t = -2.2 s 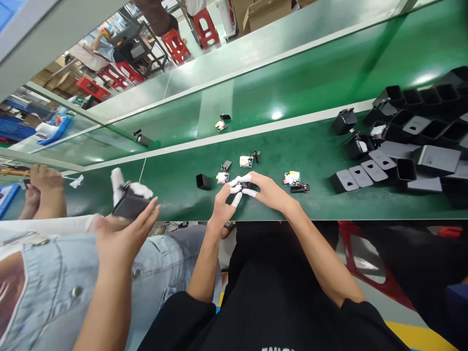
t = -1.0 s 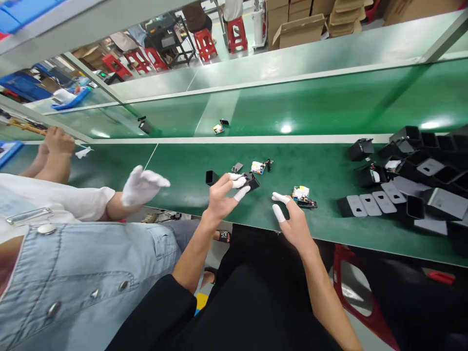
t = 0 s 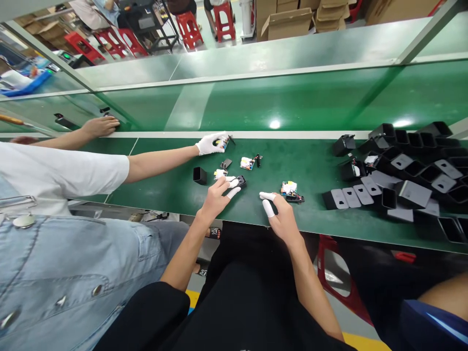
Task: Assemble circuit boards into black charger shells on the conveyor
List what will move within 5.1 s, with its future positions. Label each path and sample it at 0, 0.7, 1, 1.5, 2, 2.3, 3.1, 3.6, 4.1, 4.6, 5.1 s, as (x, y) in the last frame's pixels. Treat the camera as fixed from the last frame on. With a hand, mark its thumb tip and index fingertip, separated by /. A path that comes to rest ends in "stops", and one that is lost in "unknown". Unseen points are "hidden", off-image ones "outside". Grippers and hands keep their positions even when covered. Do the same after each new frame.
black charger with plug cap: (238, 183) (235, 180) (227, 187) (230, 183) (237, 179) (238, 181) (231, 187) (235, 183) (245, 198) (236, 215) (232, 212)
left hand: (238, 188)/(237, 188) (226, 181)/(230, 178) (216, 187)/(226, 182) (223, 188)/(228, 184) (238, 183)/(235, 185) (241, 186)/(238, 188) (222, 191)/(226, 185) (235, 192)/(232, 189) (246, 204)/(236, 192) (243, 223)/(236, 206) (232, 220)/(225, 203)
right hand: (265, 202)/(259, 195) (267, 200)/(261, 195) (267, 200)/(261, 195) (266, 200)/(260, 194) (266, 200)/(261, 195) (266, 200)/(260, 195) (265, 200)/(260, 195) (265, 200)/(260, 195) (254, 210)/(255, 190) (249, 222)/(243, 213) (245, 216)/(234, 209)

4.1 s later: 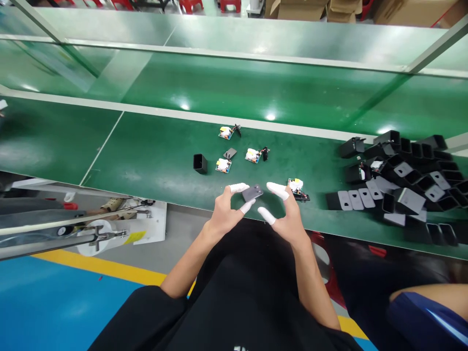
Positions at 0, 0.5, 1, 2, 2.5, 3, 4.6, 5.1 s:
black charger with plug cap: (252, 193) (237, 209) (229, 199) (236, 199) (238, 202) (234, 195) (240, 193) (208, 180)
left hand: (252, 199)/(243, 186) (249, 219)/(244, 201) (237, 215)/(234, 198) (240, 224)/(229, 208) (243, 226)/(233, 214) (246, 223)/(230, 205) (254, 199)/(244, 199) (232, 184)/(225, 176)
right hand: (261, 207)/(265, 186) (257, 219)/(252, 209) (253, 212)/(244, 204) (253, 205)/(257, 188) (256, 206)/(260, 190) (251, 196)/(255, 183) unknown

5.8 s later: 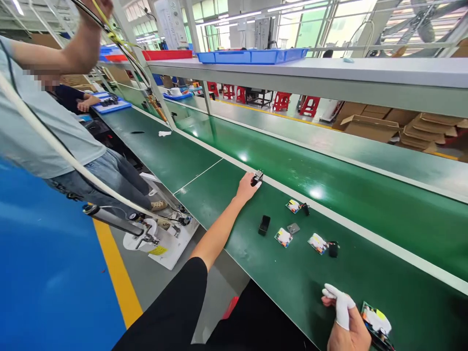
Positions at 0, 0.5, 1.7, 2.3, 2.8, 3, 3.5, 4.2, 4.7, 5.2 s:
black charger with plug cap: (256, 179) (235, 174) (200, 161) stops
black charger shell: (264, 225) (264, 225) (262, 233) (264, 242) (271, 266) (278, 266) (297, 227) (294, 230) (294, 237) (293, 241)
circuit board with plug cap: (283, 237) (283, 237) (283, 236) (281, 240) (292, 251) (302, 253) (325, 242) (363, 210) (368, 249) (324, 244)
circuit board with plug cap: hidden (440, 257) (440, 257) (440, 257) (440, 257) (440, 257) (440, 257) (351, 211) (358, 247) (351, 242)
left hand: (259, 183)/(257, 180) (238, 178)/(235, 172) (275, 242)/(269, 222) (280, 254)/(271, 235) (287, 297)/(279, 256) (296, 292)/(284, 254) (308, 241)/(305, 223) (302, 241)/(299, 225) (294, 249)/(302, 228) (292, 253)/(301, 232)
right hand: (334, 296)/(326, 297) (334, 297)/(325, 299) (280, 245)/(288, 235) (276, 242)/(291, 234) (298, 248)/(294, 243) (306, 253)/(306, 245) (321, 248)/(325, 231) (343, 211)/(358, 210) (350, 243)/(367, 243) (327, 236)/(318, 230)

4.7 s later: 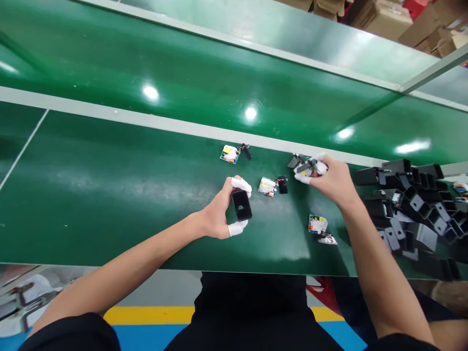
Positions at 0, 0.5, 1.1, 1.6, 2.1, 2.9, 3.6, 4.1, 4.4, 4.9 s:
black charger shell: (242, 205) (243, 211) (242, 217) (239, 210) (235, 215) (239, 207) (246, 217) stops
circuit board with plug cap: (311, 169) (276, 198) (277, 205) (285, 198) (275, 209) (268, 201) (268, 222) (259, 223) (258, 222) (255, 222)
left hand: (246, 221)/(248, 195) (245, 232)/(248, 200) (243, 235)/(251, 204) (248, 216)/(234, 209) (256, 238)/(227, 212) (245, 228)/(239, 195) (251, 247)/(251, 200) (254, 246)/(255, 201) stops
right hand: (296, 172)/(310, 164) (281, 193)/(267, 185) (281, 219)/(275, 184) (293, 209)/(283, 179) (277, 235)/(275, 191) (256, 215)/(270, 187) (265, 254)/(277, 208) (255, 247)/(266, 209) (254, 243)/(266, 207) (252, 237)/(262, 206)

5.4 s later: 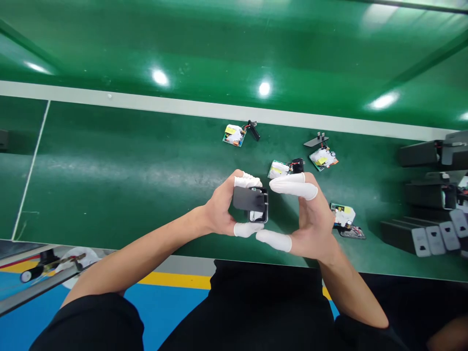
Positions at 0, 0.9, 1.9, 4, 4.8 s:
black charger shell: (252, 206) (264, 181) (263, 182) (345, 346) (373, 302)
left hand: (261, 233)/(257, 189) (258, 212)/(250, 170) (259, 210)/(256, 174) unknown
right hand: (255, 231)/(271, 188) (275, 197)/(275, 167) (266, 202)/(276, 174) outside/(357, 327) (417, 335)/(372, 280)

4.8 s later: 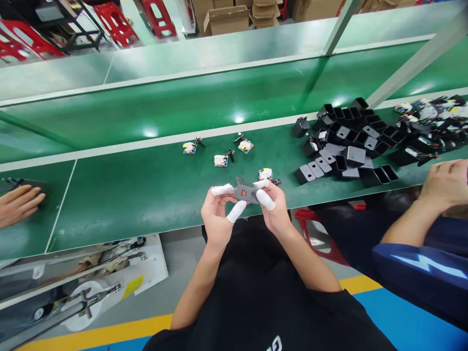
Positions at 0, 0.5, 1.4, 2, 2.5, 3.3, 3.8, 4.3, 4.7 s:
black charger shell: (246, 193) (210, 192) (210, 188) stops
left hand: (242, 200)/(229, 190) (216, 199)/(211, 188) (214, 194)/(213, 197) (213, 196)/(213, 199) (212, 195)/(197, 180) (212, 190)/(210, 197) (214, 193)/(213, 194) (214, 192)/(213, 195) (214, 193)/(213, 190)
right hand: (252, 192)/(253, 188) (222, 202)/(212, 201) (238, 202)/(238, 200) stops

